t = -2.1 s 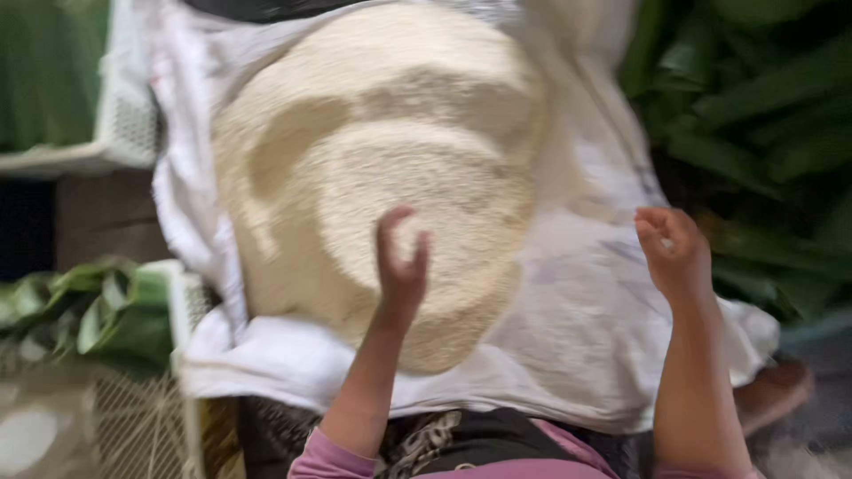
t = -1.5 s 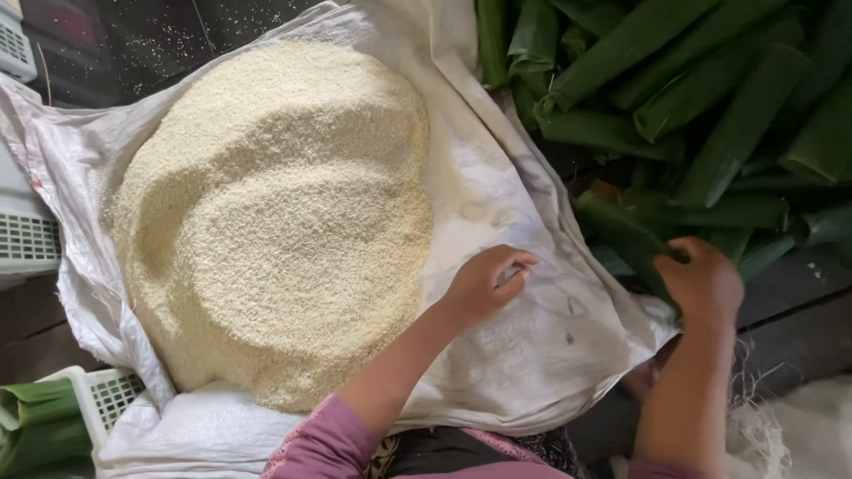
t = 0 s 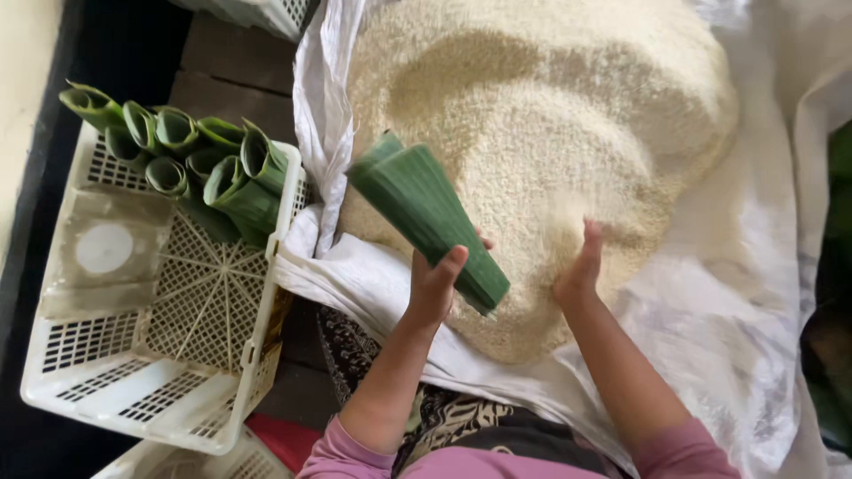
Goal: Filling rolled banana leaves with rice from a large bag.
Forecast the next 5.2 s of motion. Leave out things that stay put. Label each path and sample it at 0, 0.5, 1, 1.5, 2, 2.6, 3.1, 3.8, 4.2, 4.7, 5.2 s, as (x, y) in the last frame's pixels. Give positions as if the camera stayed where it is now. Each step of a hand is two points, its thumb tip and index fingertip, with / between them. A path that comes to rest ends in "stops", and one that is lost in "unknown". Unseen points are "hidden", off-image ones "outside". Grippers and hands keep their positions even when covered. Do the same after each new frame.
rolled banana leaf: (429, 220) (506, 252) (516, 260) (512, 265) (480, 264) (56, 213) (122, 134) hidden hidden hidden (101, 169)
rolled banana leaf: hidden hidden hidden hidden hidden hidden hidden outside outside outside (521, 246)
left hand: (464, 238)/(476, 220) (505, 292)/(472, 244) (514, 292)/(480, 251) (515, 290)/(483, 248) (514, 282)/(461, 235) (171, 209)/(107, 221) (155, 160)/(121, 169) (620, 285)/(623, 243) (839, 470)/outside outside/(850, 284) (495, 266)/(464, 224)
right hand: (587, 224)/(571, 209) (636, 156)/(597, 121) (693, 172)/(614, 146) (634, 182)/(602, 198) (474, 293)/(500, 287) (237, 225)/(213, 168) (306, 211)/(288, 172) (737, 280)/(758, 273) outside (690, 354)/(784, 346) (682, 177)/(668, 182)

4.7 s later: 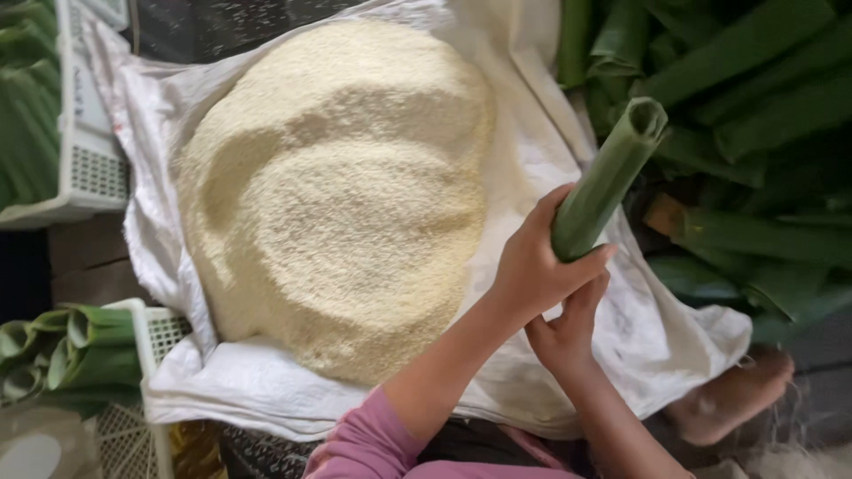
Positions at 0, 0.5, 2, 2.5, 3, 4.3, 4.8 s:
rolled banana leaf: (610, 180) (289, 292) (319, 309) (20, 445) (119, 380) hidden (128, 441)
rolled banana leaf: hidden hidden hidden hidden hidden (670, 229) (390, 294)
left hand: (616, 251)/(574, 181) (350, 301)/(297, 283) (367, 320)/(321, 297) (107, 407)/(83, 419) (166, 363)/(128, 371) (547, 305)/(556, 284) (414, 332)/(368, 285)
right hand: (527, 293)/(580, 249) (502, 142)/(505, 149) (299, 207)/(294, 247) (238, 336)/(234, 314) (189, 400)/(160, 378) (702, 221)/(683, 208) (465, 141)/(466, 131)

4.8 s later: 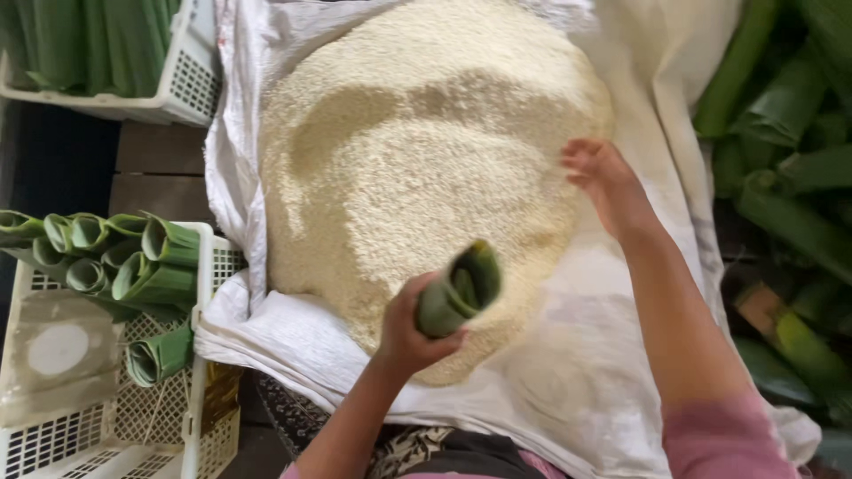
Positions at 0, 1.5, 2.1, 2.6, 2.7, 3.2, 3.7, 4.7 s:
rolled banana leaf: (160, 357) (160, 357) (160, 357) (179, 327) (184, 313) (170, 309) stops
rolled banana leaf: (457, 289) (429, 302) (309, 331) (89, 339) (141, 313) (148, 316) stops
rolled banana leaf with brown patch: (796, 339) (796, 339) (796, 339) (796, 339) (796, 339) (796, 339) (796, 339) (686, 260)
left hand: (468, 333)/(435, 273) (434, 331)/(408, 289) (336, 362)/(329, 346) (137, 327)/(124, 324) (174, 312)/(172, 307) (163, 327)/(135, 323) (477, 284)/(471, 259) (638, 277)/(665, 227)
right hand: (576, 154)/(575, 143) (459, 232)/(442, 229) (451, 284)/(459, 253) (203, 347)/(200, 323) (206, 313)/(216, 298) (268, 308)/(248, 279) (668, 301)/(672, 290) (691, 259)/(732, 236)

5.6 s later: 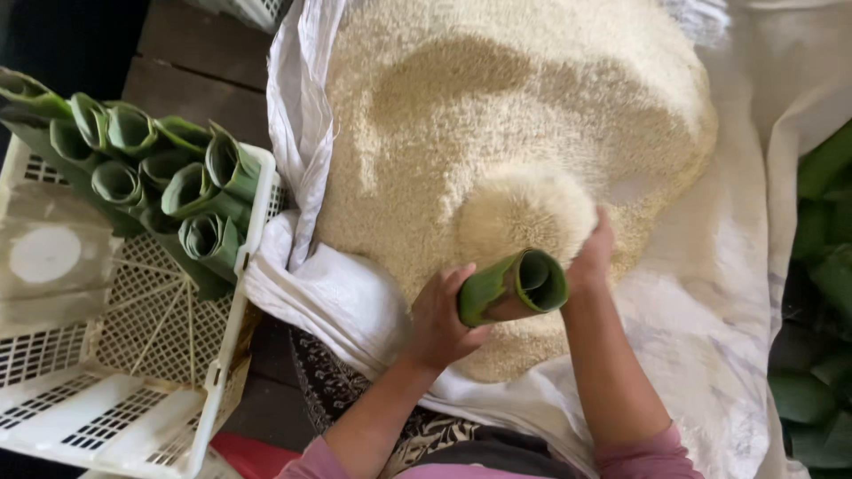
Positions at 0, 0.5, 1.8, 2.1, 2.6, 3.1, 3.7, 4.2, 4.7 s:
rolled banana leaf with brown patch: (513, 287) (516, 286) (103, 274) (178, 233) hidden hidden hidden hidden (145, 257)
rolled banana leaf: hidden hidden hidden hidden hidden outside outside outside (515, 293)
left hand: (483, 306)/(471, 266) (491, 307)/(475, 269) (145, 270)/(112, 268) (182, 256)/(161, 245) (169, 270)/(100, 265) (680, 374)/(714, 358) (752, 424)/(751, 396) (811, 426)/(803, 365) (486, 313)/(469, 261)
right hand: (582, 201)/(559, 191) (706, 221)/(627, 184) (105, 260)/(74, 247) (227, 253)/(202, 244) (589, 272)/(578, 269) (772, 394)/(781, 367) (806, 392)/(841, 390) outside (655, 233)/(631, 241)

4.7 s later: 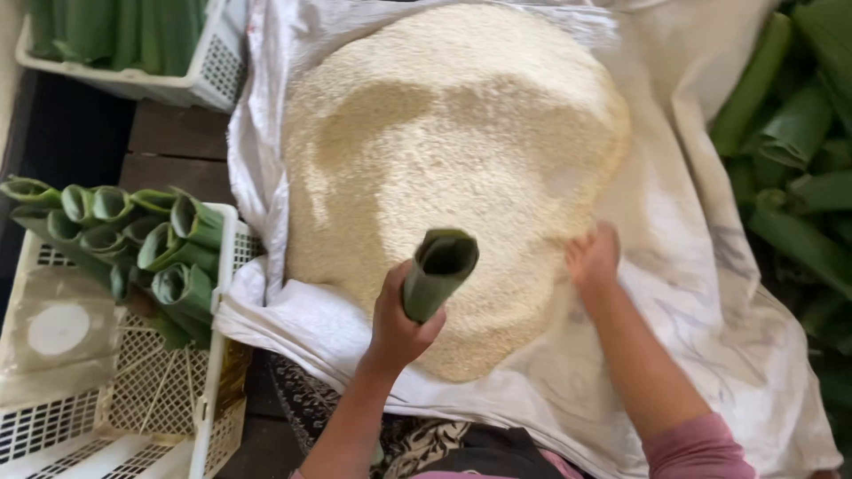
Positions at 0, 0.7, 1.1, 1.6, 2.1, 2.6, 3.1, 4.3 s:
rolled banana leaf: (439, 273) (424, 279) (441, 290) (421, 284) (341, 288) outside (103, 282) (98, 266)
left hand: (438, 305)/(412, 259) (425, 309)/(408, 268) (434, 314)/(418, 281) (427, 306)/(403, 276) (430, 293)/(355, 291) (162, 332)/(119, 330) (141, 289)/(133, 291) (123, 252)/(100, 260)
right hand: (603, 215)/(590, 229) (531, 191)/(494, 185) (564, 218)/(537, 210) (455, 228)/(463, 221) (359, 291)/(381, 292) (131, 376)/(72, 312) (135, 296)/(84, 257) (401, 280)/(388, 279)

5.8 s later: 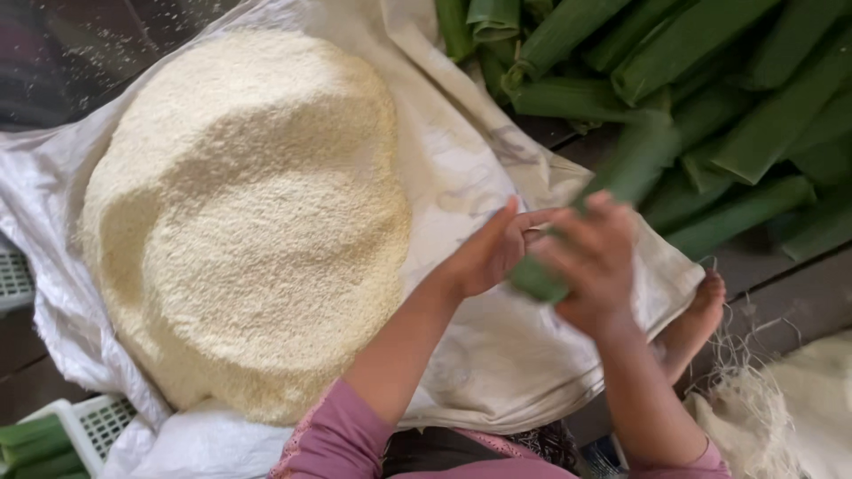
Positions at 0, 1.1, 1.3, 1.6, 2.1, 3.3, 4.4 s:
rolled banana leaf: (602, 200) (313, 331) (313, 320) (303, 326) (305, 321) outside hidden
left hand: (515, 197)/(570, 214) (331, 351)/(280, 342) (334, 349)/(287, 338) (328, 345)/(275, 345) (326, 344)/(273, 341) outside outside
right hand: (551, 259)/(535, 248) (302, 212)/(284, 230) (271, 199)/(236, 225) (169, 257)/(151, 278) (139, 306)/(158, 325) outside (207, 419)/(194, 406)

